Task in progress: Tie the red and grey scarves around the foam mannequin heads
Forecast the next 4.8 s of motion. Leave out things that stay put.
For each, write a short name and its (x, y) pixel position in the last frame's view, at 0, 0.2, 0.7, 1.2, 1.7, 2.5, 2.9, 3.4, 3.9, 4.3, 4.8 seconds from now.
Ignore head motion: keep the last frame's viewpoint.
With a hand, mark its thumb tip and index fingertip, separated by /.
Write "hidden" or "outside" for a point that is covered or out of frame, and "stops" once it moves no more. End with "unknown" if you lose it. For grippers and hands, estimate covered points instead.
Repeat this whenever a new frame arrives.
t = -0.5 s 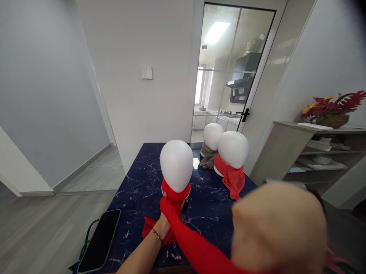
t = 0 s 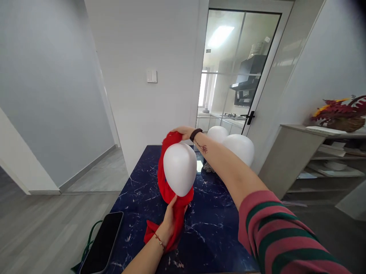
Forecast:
bright red scarf: (178, 204) (178, 204) (181, 203) (189, 207) (182, 201) (183, 212) (185, 214) (182, 210) (183, 207) (182, 203) (185, 203)
left hand: (178, 195)/(181, 191) (185, 203)/(183, 195) (183, 200)/(182, 195) (185, 203)/(188, 200) (170, 215)/(176, 218) (185, 218)/(187, 216) (182, 218)/(181, 215) (177, 215)/(178, 202) (180, 215)/(185, 206) (183, 217)/(189, 211) (181, 203)/(185, 207)

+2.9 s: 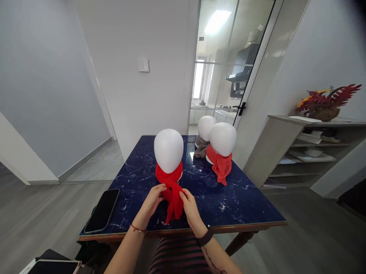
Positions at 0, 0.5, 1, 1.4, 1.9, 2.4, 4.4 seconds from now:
left hand: (168, 189)/(168, 187) (165, 188)/(166, 179) (168, 189)/(172, 183) (170, 190)/(175, 186) (169, 180)/(173, 184) (170, 183)/(172, 178) (171, 185)/(170, 184)
right hand: (179, 191)/(177, 193) (169, 204)/(167, 205) (175, 184)/(172, 183) (172, 176)/(170, 177) (178, 173)/(174, 172) (177, 174)/(175, 176) (175, 195)/(172, 194)

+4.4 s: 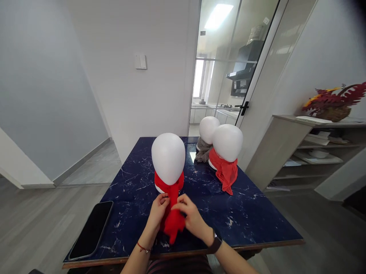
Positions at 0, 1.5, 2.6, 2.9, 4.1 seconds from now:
bright red scarf: (173, 199) (174, 197) (237, 210) (262, 215) (262, 222)
white foam mannequin head: (168, 158) (176, 154) (236, 166) (260, 170) (261, 174)
left hand: (171, 197)/(169, 195) (161, 176)/(164, 173) unknown

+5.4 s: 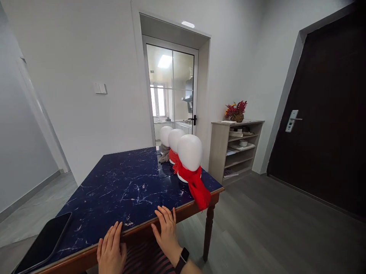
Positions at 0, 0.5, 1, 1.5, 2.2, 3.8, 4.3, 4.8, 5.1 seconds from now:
bright red scarf: (193, 180) (193, 180) (193, 180) (193, 180) (193, 180) (140, 183) (137, 181) stops
white foam mannequin head: (190, 152) (190, 152) (190, 152) (190, 152) (190, 152) (138, 156) (134, 155) stops
left hand: (122, 241)/(121, 222) (121, 243)/(122, 223) (121, 242)/(123, 222) (121, 241)/(123, 222) (159, 200)/(164, 191) unknown
right hand: (154, 224)/(154, 211) (155, 223)/(154, 212) (155, 223)/(154, 212) (155, 223)/(154, 212) (206, 166)/(206, 166) (150, 164)/(147, 165) stops

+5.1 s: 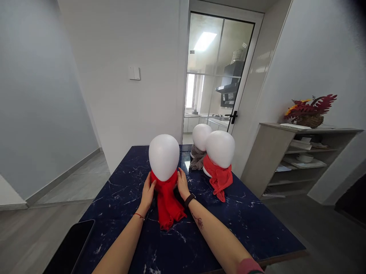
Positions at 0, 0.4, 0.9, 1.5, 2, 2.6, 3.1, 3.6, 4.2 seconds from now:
bright red scarf: (166, 195) (166, 194) (167, 193) (167, 192) (167, 187) (170, 188) stops
left hand: (154, 180)/(151, 173) (155, 186)/(154, 188) (157, 189)/(156, 187) (153, 189)/(152, 187) (149, 188)/(147, 186) (168, 194)/(166, 190) (156, 185)/(153, 195) (157, 186)/(154, 193) (164, 196)/(164, 195)
right hand: (180, 173)/(178, 170) (174, 180)/(174, 186) (176, 181)/(177, 186) (178, 180)/(178, 183) (182, 176)/(183, 177) (177, 179)/(176, 179) (184, 174)/(184, 173) (180, 175)/(179, 176) (181, 177)/(178, 179)

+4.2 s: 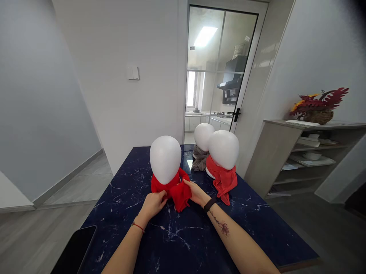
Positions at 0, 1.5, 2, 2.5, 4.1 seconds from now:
bright red scarf: (173, 190) (167, 185) (165, 185) (159, 202) (167, 212)
left hand: (166, 199)/(166, 198) (147, 184)/(147, 182) (152, 186)/(150, 178) stops
right hand: (183, 179)/(180, 181) (197, 175)/(200, 171) (176, 127)/(176, 129) (180, 178)/(171, 172) (168, 186)/(163, 183)

